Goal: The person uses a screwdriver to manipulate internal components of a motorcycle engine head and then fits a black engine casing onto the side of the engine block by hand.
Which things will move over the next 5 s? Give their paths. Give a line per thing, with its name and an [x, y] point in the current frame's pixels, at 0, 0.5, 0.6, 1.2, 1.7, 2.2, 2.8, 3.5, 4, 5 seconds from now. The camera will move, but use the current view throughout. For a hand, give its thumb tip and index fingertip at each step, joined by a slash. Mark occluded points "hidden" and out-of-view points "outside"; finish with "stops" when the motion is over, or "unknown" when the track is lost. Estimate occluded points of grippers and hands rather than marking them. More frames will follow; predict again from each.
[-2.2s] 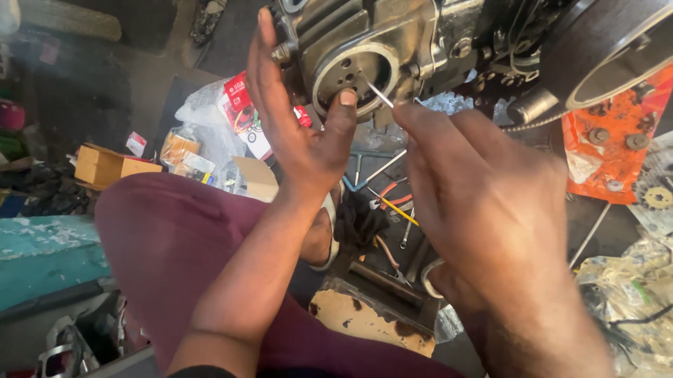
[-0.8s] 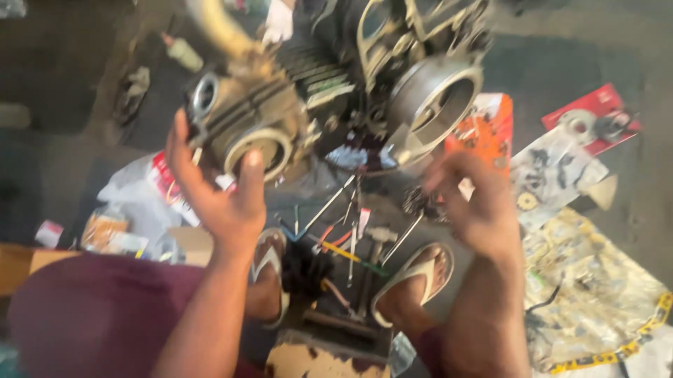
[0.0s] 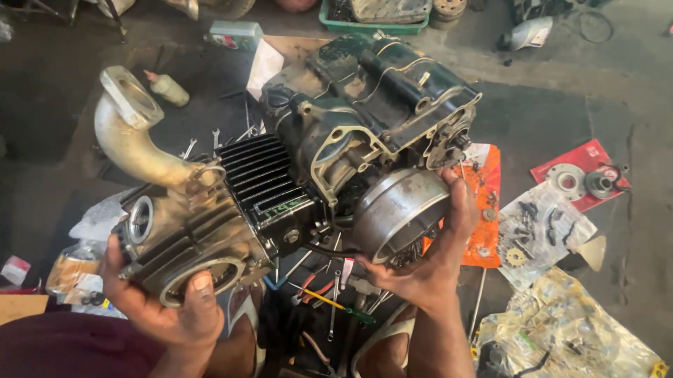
round metal flywheel rotor: [402, 216] [402, 199] [413, 190] [391, 167] [403, 166] [401, 161] [410, 158] [410, 163] [433, 194] [401, 213]
round cam sprocket with holes: [202, 282] [188, 297] [206, 276] [200, 251] [207, 245] [206, 245] [205, 244] [200, 245] [202, 254] [195, 289]
left hand: [199, 281]/[109, 242] [200, 298]/[92, 262] [222, 282]/[104, 252] [225, 262]/[113, 248] [224, 257]/[123, 243] [224, 255]/[126, 244] [221, 254]/[131, 241] [216, 254]/[124, 244] [219, 264]/[122, 234] [206, 284]/[106, 254]
right hand: [357, 258]/[463, 183] [368, 250]/[453, 196] [394, 240]/[433, 195] [410, 201]/[398, 207] [410, 200]/[400, 200] [419, 196]/[412, 197] [419, 185]/[413, 190] [413, 191]/[408, 192] [390, 260]/[469, 201] [373, 268]/[453, 187]

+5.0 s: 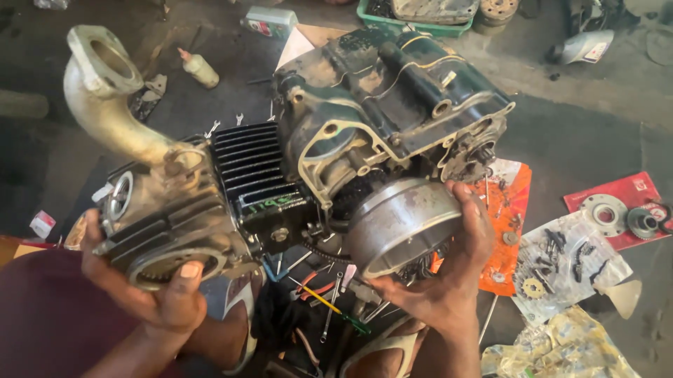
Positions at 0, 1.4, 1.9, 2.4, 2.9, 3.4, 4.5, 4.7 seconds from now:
round metal flywheel rotor: [406, 227] [362, 291] [362, 291] [362, 291] [362, 291] [423, 205] [401, 216] [402, 217]
round cam sprocket with holes: [177, 270] [199, 244] [197, 238] [194, 237] [195, 241] [198, 246] stops
left hand: [187, 267]/[95, 220] [201, 260]/[109, 214] [198, 241]/[118, 217] [188, 240]/[116, 213] [187, 248]/[114, 217] [189, 255]/[118, 216] [188, 256]/[118, 223] [189, 257]/[115, 226]
right hand: [368, 279]/[473, 206] [319, 308]/[306, 290] [242, 280]/[214, 244] [225, 286]/[215, 242] [297, 287]/[347, 296] [406, 218]/[449, 204] [390, 236]/[415, 220] [384, 233]/[415, 215]

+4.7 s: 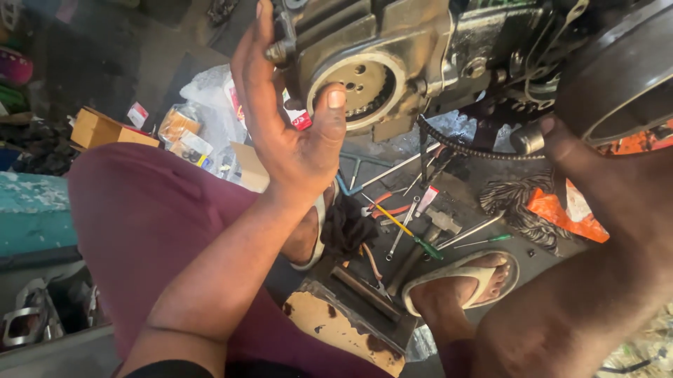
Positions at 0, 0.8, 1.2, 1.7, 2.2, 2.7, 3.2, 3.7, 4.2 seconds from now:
round metal flywheel rotor: [620, 82] [650, 59] [671, 61] [660, 61] outside [651, 59] [646, 68] [646, 69] [634, 75]
left hand: [340, 93]/[264, 32] [341, 90]/[260, 19] [339, 93]/[263, 25] [338, 90]/[261, 20] [337, 91]/[257, 19] [339, 94]/[257, 22] [345, 100]/[258, 24] [349, 104]/[256, 31] [357, 106]/[256, 30]
right hand: [551, 123]/[582, 113] [553, 120]/[642, 89] [596, 90]/outside [547, 113]/outside [571, 94]/outside [551, 125]/[653, 42] [556, 125]/outside [558, 127]/[667, 76] [556, 148]/outside

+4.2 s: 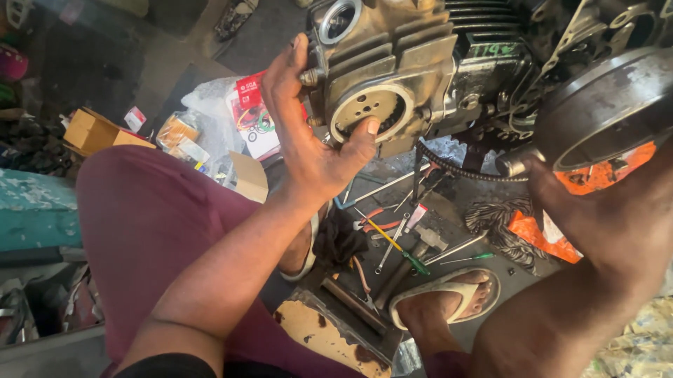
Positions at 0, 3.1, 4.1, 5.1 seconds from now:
green-handled screwdriver: [470, 257] hidden [406, 161] [365, 172]
round metal flywheel rotor: [608, 113] [550, 130] stops
left hand: [375, 124]/[295, 54] [373, 116]/[312, 74] [373, 115]/[297, 47] [370, 116]/[301, 50]
right hand: [543, 171]/[641, 128] [484, 234]/[501, 233] [441, 186]/[455, 173] [393, 174]/[416, 165]

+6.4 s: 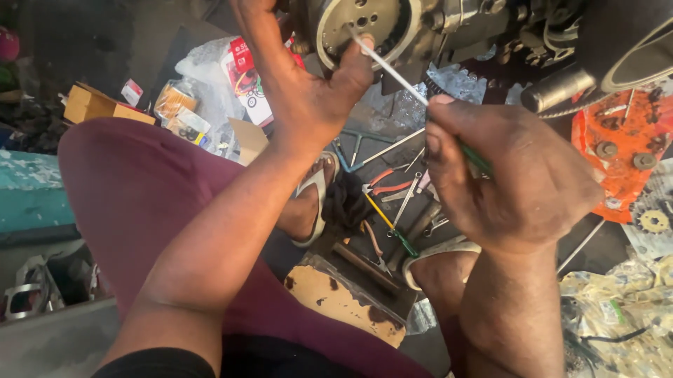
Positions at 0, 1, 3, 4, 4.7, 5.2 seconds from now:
green-handled screwdriver: [423, 101] [380, 96] [346, 218] stops
round cam sprocket with holes: [363, 22] [363, 24] hidden [351, 38] [337, 40] [338, 38]
motorcycle engine: [489, 23] [489, 23] hidden outside outside outside
right hand: [437, 116]/[448, 109] [393, 141]/[403, 128] [560, 203]/[567, 203] [498, 182]/[497, 171] [364, 57]/[371, 41] [362, 62]/[375, 41]

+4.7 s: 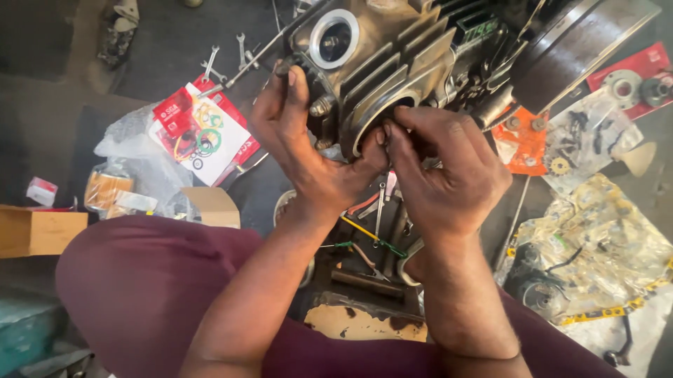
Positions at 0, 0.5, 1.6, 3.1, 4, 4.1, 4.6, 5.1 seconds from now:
motorcycle engine: [452, 47] [457, 40] [470, 27] [492, 13] [501, 12] [499, 16] [502, 25] [500, 24]
left hand: [388, 133]/[291, 75] [387, 140]/[296, 75] [386, 150]/[296, 73] [388, 147]/[298, 76] [388, 141]/[297, 79] [387, 139]/[298, 81] [387, 143]/[299, 89] [387, 137]/[298, 86]
right hand: [395, 122]/[408, 112] [395, 127]/[410, 111] [393, 122]/[409, 107] [392, 121]/[408, 114] [389, 132]/[407, 114] [387, 129]/[405, 116] [390, 137]/[410, 121] [386, 129]/[405, 124]

